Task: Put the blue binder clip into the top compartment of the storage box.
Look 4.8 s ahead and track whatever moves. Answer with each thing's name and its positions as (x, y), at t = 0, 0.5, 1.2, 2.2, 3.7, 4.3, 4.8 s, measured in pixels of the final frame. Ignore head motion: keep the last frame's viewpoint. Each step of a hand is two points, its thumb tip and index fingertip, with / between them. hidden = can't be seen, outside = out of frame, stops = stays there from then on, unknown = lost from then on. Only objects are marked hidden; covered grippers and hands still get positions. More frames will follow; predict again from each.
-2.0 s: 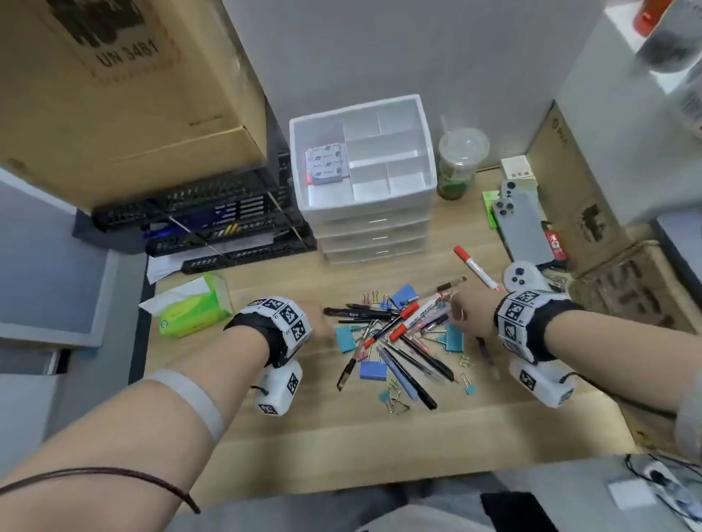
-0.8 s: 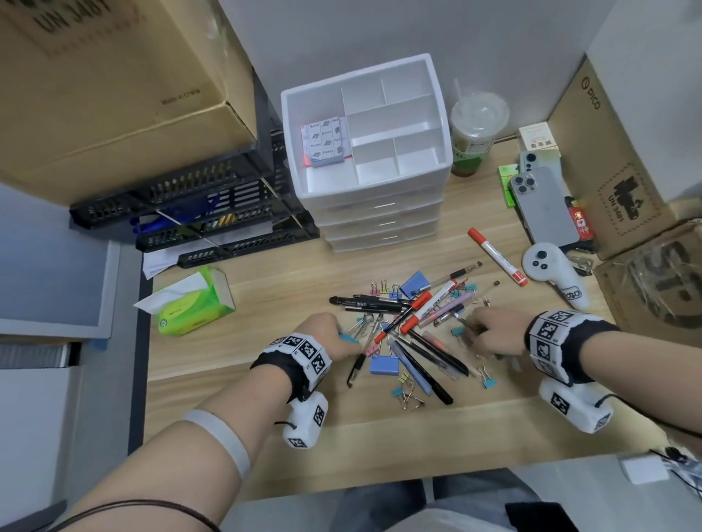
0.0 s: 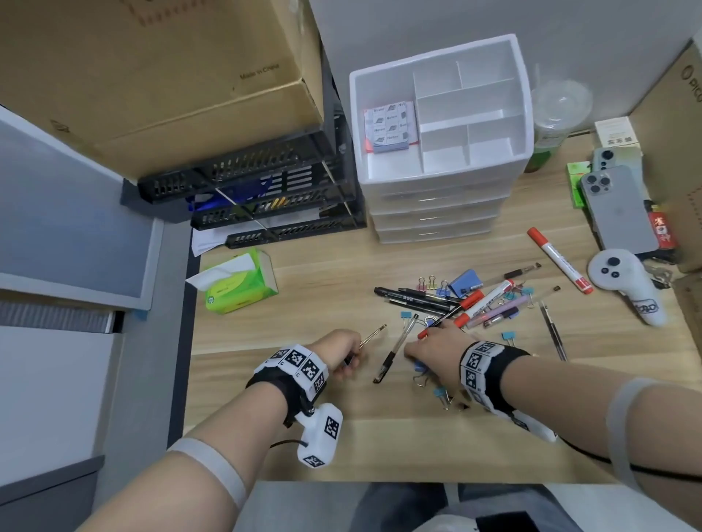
large blue binder clip: (424, 362) (419, 361) (414, 326) (386, 315) (397, 299) (406, 293) (430, 230)
large blue binder clip: (465, 283) (465, 283) (465, 283) (452, 256) (401, 294) (409, 288) (431, 227)
large teal binder clip: (355, 352) (372, 331) (399, 325) (370, 317) (381, 310) (389, 301) (379, 242)
large teal binder clip: hidden hidden hidden hidden hidden (485, 299) (506, 211)
left hand: (350, 351)/(359, 358) (389, 349)/(379, 351) (430, 314)/(419, 319) (388, 304)/(384, 302) (411, 285)/(408, 293) (420, 278)/(415, 288) (410, 181)/(409, 225)
right hand: (442, 374)/(421, 361) (430, 368)/(408, 344) (442, 306)/(452, 294) (443, 264)/(462, 258) (445, 295)/(451, 269) (446, 270)/(448, 278) (460, 184)/(475, 204)

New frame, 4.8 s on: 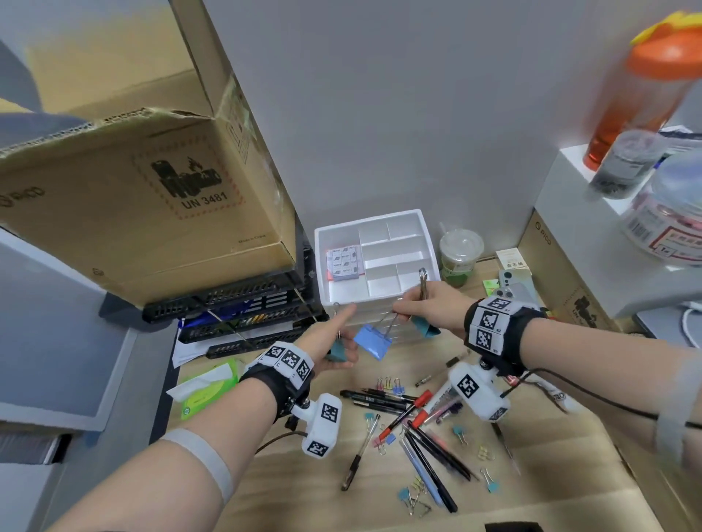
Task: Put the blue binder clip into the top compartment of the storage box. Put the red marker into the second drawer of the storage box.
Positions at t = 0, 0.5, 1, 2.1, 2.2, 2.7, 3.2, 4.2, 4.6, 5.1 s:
large blue binder clip: (373, 341) (406, 248) (411, 250) stops
large blue binder clip: (374, 339) (407, 242) (411, 244) (410, 250) stops
large teal binder clip: (337, 351) (352, 278) (372, 252) (378, 261) (377, 260) (372, 261) (374, 261) stops
large teal binder clip: (423, 326) hidden hidden (404, 228) (391, 234) (378, 254) (373, 261) (378, 256) stops
white marker with red cap: (432, 404) (432, 404) (432, 404) (432, 404) (432, 404) (432, 404) (432, 404) (432, 404) (427, 408) (450, 374)
black pen with red cap: (405, 416) (405, 416) (405, 416) (405, 416) (405, 416) (405, 416) (405, 416) (405, 416) (405, 416) (422, 403)
left hand: (357, 306)/(361, 337) (351, 243)/(363, 256) (369, 234)/(374, 233) (374, 241)/(377, 245) (371, 238)/(374, 243) (358, 245)/(367, 244) (349, 257)/(354, 256) (346, 408)/(345, 412) (380, 425)/(379, 422) (398, 416)/(399, 404)
right hand: (391, 307)/(402, 322) (402, 214)/(412, 220) (406, 217)/(408, 220) (380, 195)/(401, 215) (374, 203)/(390, 220) (366, 234)/(379, 237) (375, 245)/(372, 242) (434, 353)/(428, 347) (442, 400)/(429, 396) (449, 397)/(438, 388)

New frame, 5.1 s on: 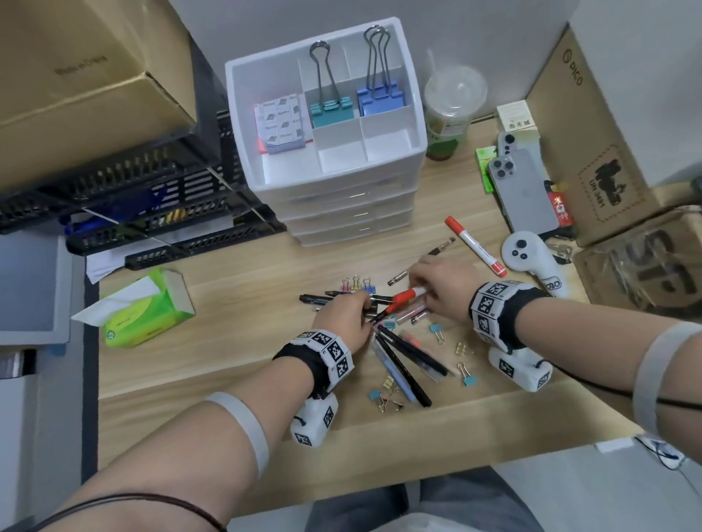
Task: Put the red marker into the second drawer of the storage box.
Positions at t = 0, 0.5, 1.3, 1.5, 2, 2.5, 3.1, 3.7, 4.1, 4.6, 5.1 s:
white marker with red cap: (430, 270) (460, 229) (457, 232) (438, 246) (392, 295) (390, 299) (431, 309) (450, 298) (496, 283) (469, 290) (444, 288)
white marker with red cap: (475, 246) (476, 228) (461, 232) (449, 243) (402, 296) (401, 301) (441, 307) (454, 301) (502, 285) (475, 292) (450, 289)
black marker: (325, 299) (325, 299) (325, 299) (325, 299) (325, 299) (325, 299) (325, 299) (325, 299) (325, 299) (325, 299) (362, 314)
black pen with red cap: (395, 304) (387, 302) (347, 304) (347, 318) (377, 329) (389, 327) (434, 321) (440, 334) (447, 336) stops
left hand: (368, 320)/(369, 306) (374, 317)/(379, 309) (347, 308)/(351, 309) (351, 312)/(351, 302) (377, 320)/(369, 320) (353, 297)/(353, 306) (334, 362)/(322, 356) (326, 362)/(321, 361) (345, 346)/(331, 348) (331, 317)/(341, 298) (333, 316)/(341, 303)
right hand: (427, 295)/(415, 287) (467, 238)/(465, 244) (454, 248)/(463, 244) (441, 260)/(442, 255) (382, 332)/(386, 319) (385, 336)/(392, 323) (443, 329)/(441, 312) (441, 314)/(446, 318) (495, 296)/(498, 309) (469, 304)/(471, 312) (440, 297)/(440, 304)

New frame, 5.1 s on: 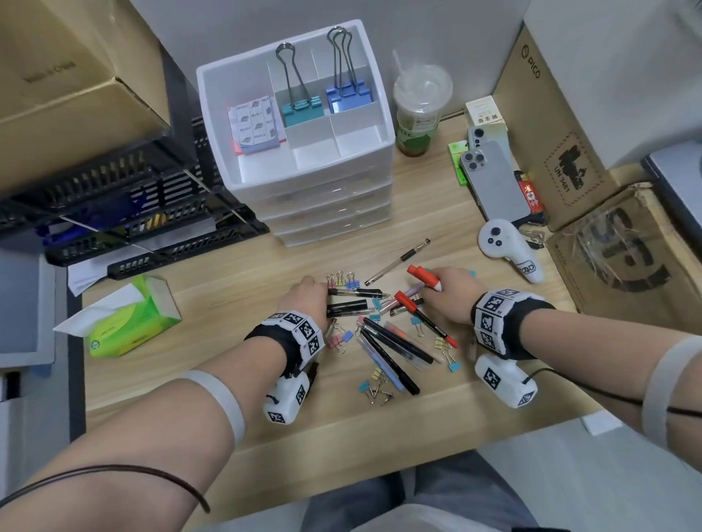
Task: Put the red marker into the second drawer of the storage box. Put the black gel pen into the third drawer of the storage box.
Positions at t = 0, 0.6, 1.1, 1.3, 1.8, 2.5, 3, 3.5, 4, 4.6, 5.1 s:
white marker with red cap: (424, 277) (385, 251) (374, 223) (373, 220) (374, 226) (381, 231) (393, 260) (334, 230) (312, 253) (335, 244) hidden
white marker with red cap: (429, 277) (385, 235) (377, 217) (374, 217) (374, 223) (381, 229) (393, 259) (329, 227) (304, 247) (316, 226) hidden
black marker: (346, 307) (349, 254) (345, 243) (336, 236) (340, 239) (353, 248) (368, 271) (332, 240) (312, 262) (342, 254) hidden
clear plastic drawer: (337, 231) (337, 231) (337, 231) (337, 231) (337, 231) (335, 235) (335, 258) (301, 256) (301, 256) (337, 247) (332, 225)
left hand: (319, 313)/(326, 300) (358, 277)/(356, 268) (260, 220)/(249, 226) (266, 208)/(253, 212) (270, 208)/(258, 218) (276, 198)/(258, 202) (275, 195)/(254, 193) (280, 197)/(247, 183) (276, 205)/(252, 201) (276, 179)/(257, 177) (259, 168)/(262, 189)
right hand: (421, 287)/(422, 294) (346, 240)/(363, 256) (347, 237)/(354, 236) (344, 231)/(352, 230) (340, 235)/(350, 233) (344, 228)/(347, 244) (357, 256)/(359, 269) (330, 247)/(332, 233) (333, 252)/(324, 248) (338, 288)/(338, 290) (334, 260)/(328, 243)

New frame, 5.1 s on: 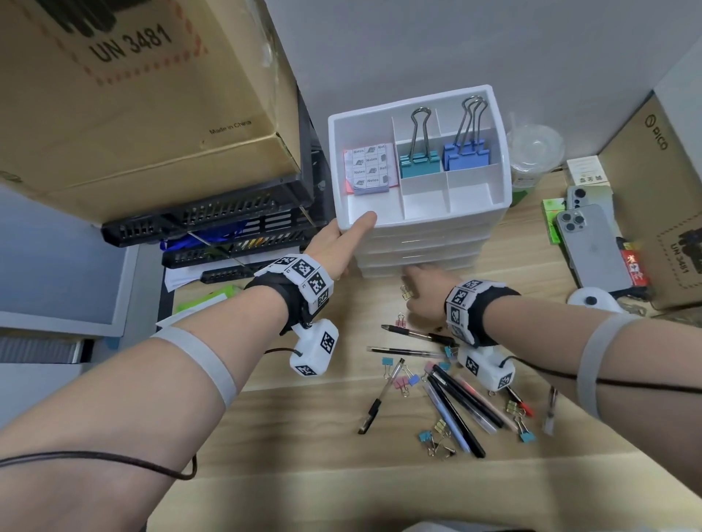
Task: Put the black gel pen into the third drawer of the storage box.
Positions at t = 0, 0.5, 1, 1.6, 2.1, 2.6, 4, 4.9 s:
black pen with red cap: (518, 399) (518, 399) (518, 399) (518, 399) (498, 379) (490, 389) (471, 371) (459, 341)
light blue pen: (448, 418) (448, 418) (448, 418) (448, 418) (448, 418) (448, 418) (461, 423) (452, 358)
pink pen: hidden hidden hidden hidden hidden (468, 354) (482, 355) (458, 337)
left hand: (367, 212)/(362, 229) (373, 252)/(358, 270) (377, 341)/(381, 340) (407, 350)/(420, 332) (413, 356)/(419, 339) (427, 371)/(436, 364) (443, 391)/(435, 393) (444, 355)/(441, 354)
right hand: (412, 302)/(407, 282) (442, 310)/(429, 305) (485, 331)/(474, 332) (509, 350)/(498, 349) (487, 374)/(486, 368) (499, 351)/(484, 345) (491, 368)/(496, 377) (450, 364)/(462, 363)

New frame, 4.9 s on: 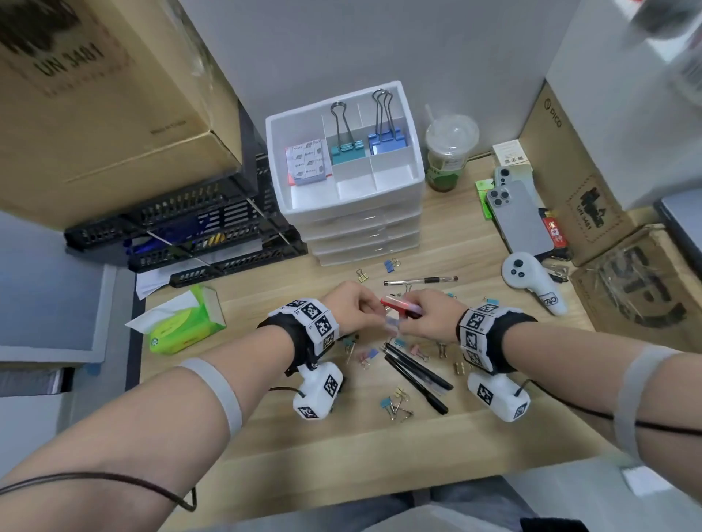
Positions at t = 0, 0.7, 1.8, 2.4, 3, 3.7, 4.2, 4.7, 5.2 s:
black pen with red cap: (401, 306) (400, 260) (413, 311) (345, 257) (347, 272) hidden hidden hidden hidden
light blue pen: (393, 319) (390, 271) hidden hidden (352, 253) hidden hidden hidden hidden
clear plastic drawer: (365, 239) (365, 239) (365, 239) (365, 239) (358, 260) (360, 241) stops
clear gel pen with black grip: (338, 374) (338, 374) (338, 374) (338, 374) (338, 374) (338, 374) (338, 374) (350, 360) (359, 321)
bunch of black pens: (418, 375) (418, 375) (418, 375) (418, 375) (418, 375) (418, 375) (418, 375) (408, 374) (397, 362)
left hand: (388, 319)/(385, 319) (297, 217)/(268, 197) (289, 201)/(278, 167) (291, 205)/(277, 168) (293, 205)/(275, 167) (291, 206)/(272, 166) (323, 336)/(318, 338) (347, 369)/(341, 375) (342, 333)/(340, 335)
right hand: (391, 324)/(405, 325) (379, 253)/(384, 253) (387, 309)/(396, 316) (359, 263)/(355, 264) (350, 301)/(354, 300) (361, 275)/(347, 242) (407, 343)/(408, 341) (393, 377)/(408, 356) (409, 369)/(408, 357)

